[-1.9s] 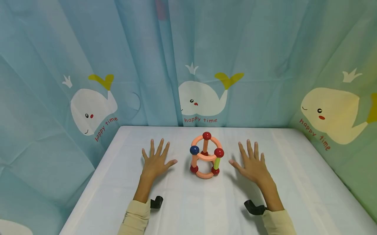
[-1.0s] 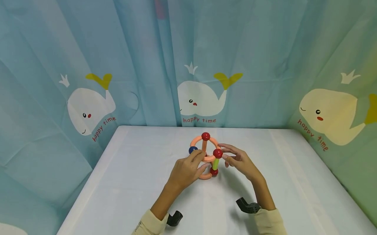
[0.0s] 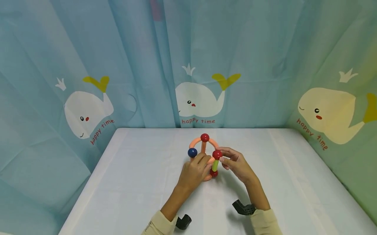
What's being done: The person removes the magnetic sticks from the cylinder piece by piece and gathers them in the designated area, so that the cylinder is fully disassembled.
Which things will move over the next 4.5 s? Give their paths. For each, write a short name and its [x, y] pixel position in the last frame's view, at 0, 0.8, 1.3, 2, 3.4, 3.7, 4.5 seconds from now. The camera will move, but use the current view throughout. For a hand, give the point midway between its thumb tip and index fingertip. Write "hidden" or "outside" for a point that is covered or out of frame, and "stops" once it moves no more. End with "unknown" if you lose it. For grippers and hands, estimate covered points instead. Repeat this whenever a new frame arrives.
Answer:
curved peach magnetic stick: [208, 161] [208, 161] [209, 163] [205, 163] [198, 162] [198, 162] [203, 166]
left hand: [219, 162] [219, 163] [219, 164] [217, 165] [199, 152] [200, 153] [204, 157]
right hand: [225, 155] [225, 154] [226, 154] [229, 151] [217, 170] [217, 171] [219, 168]

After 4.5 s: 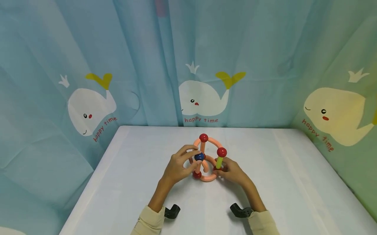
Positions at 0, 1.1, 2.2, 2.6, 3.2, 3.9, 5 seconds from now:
curved peach magnetic stick: [206, 166] [216, 168] [215, 167] [215, 168] [220, 171] [221, 172] [239, 173]
curved peach magnetic stick: [196, 144] [195, 151] stops
blue magnetic ball: [200, 156] [207, 162] stops
straight peach magnetic stick: [198, 167] [206, 172] stops
left hand: [207, 157] [214, 164] stops
right hand: [222, 168] [225, 162] [221, 167] [220, 168] [220, 166] [220, 167] [242, 166]

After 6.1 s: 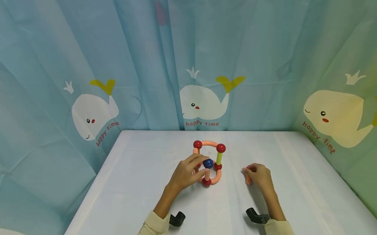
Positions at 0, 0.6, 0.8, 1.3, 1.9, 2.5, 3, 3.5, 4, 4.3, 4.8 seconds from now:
curved peach magnetic stick: [196, 153] [196, 153] [195, 153] [196, 152] [198, 159] [199, 161] [202, 165] stops
right hand: [253, 170] [253, 170] [253, 170] [242, 162] [224, 166] [224, 163] [221, 160] [227, 155] [219, 163] stops

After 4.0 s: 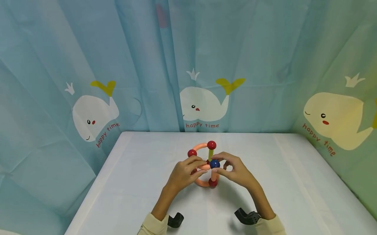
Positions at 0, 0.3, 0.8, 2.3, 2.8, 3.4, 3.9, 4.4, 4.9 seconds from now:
curved peach magnetic stick: [203, 166] [202, 166] [202, 167] [201, 169] hidden hidden [207, 190] stops
left hand: [213, 169] [213, 168] [213, 168] [213, 171] [213, 172] [224, 172] [225, 175] stops

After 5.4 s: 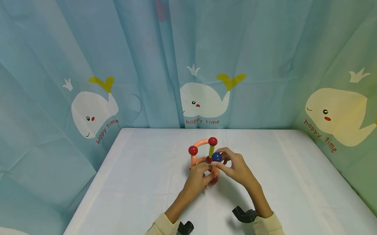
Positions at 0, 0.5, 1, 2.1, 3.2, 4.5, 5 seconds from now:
blue magnetic ball: [217, 157] [226, 149] [233, 139] [229, 133] stops
right hand: [221, 159] [230, 150] [238, 139] [236, 133] [242, 129] [221, 167] [225, 170]

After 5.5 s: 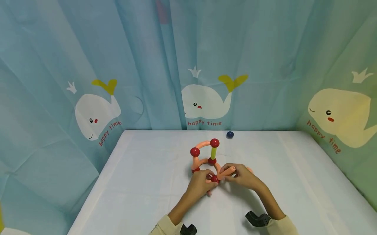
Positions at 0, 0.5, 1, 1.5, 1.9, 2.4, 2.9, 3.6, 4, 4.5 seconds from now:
straight peach magnetic stick: [227, 172] [226, 172] [227, 171] [227, 172] [228, 170] [228, 164] [249, 162] [275, 175] [273, 177] [272, 174]
right hand: [228, 177] [226, 177] [226, 177] [227, 177] [228, 177] [231, 167] [254, 159] [281, 171] stops

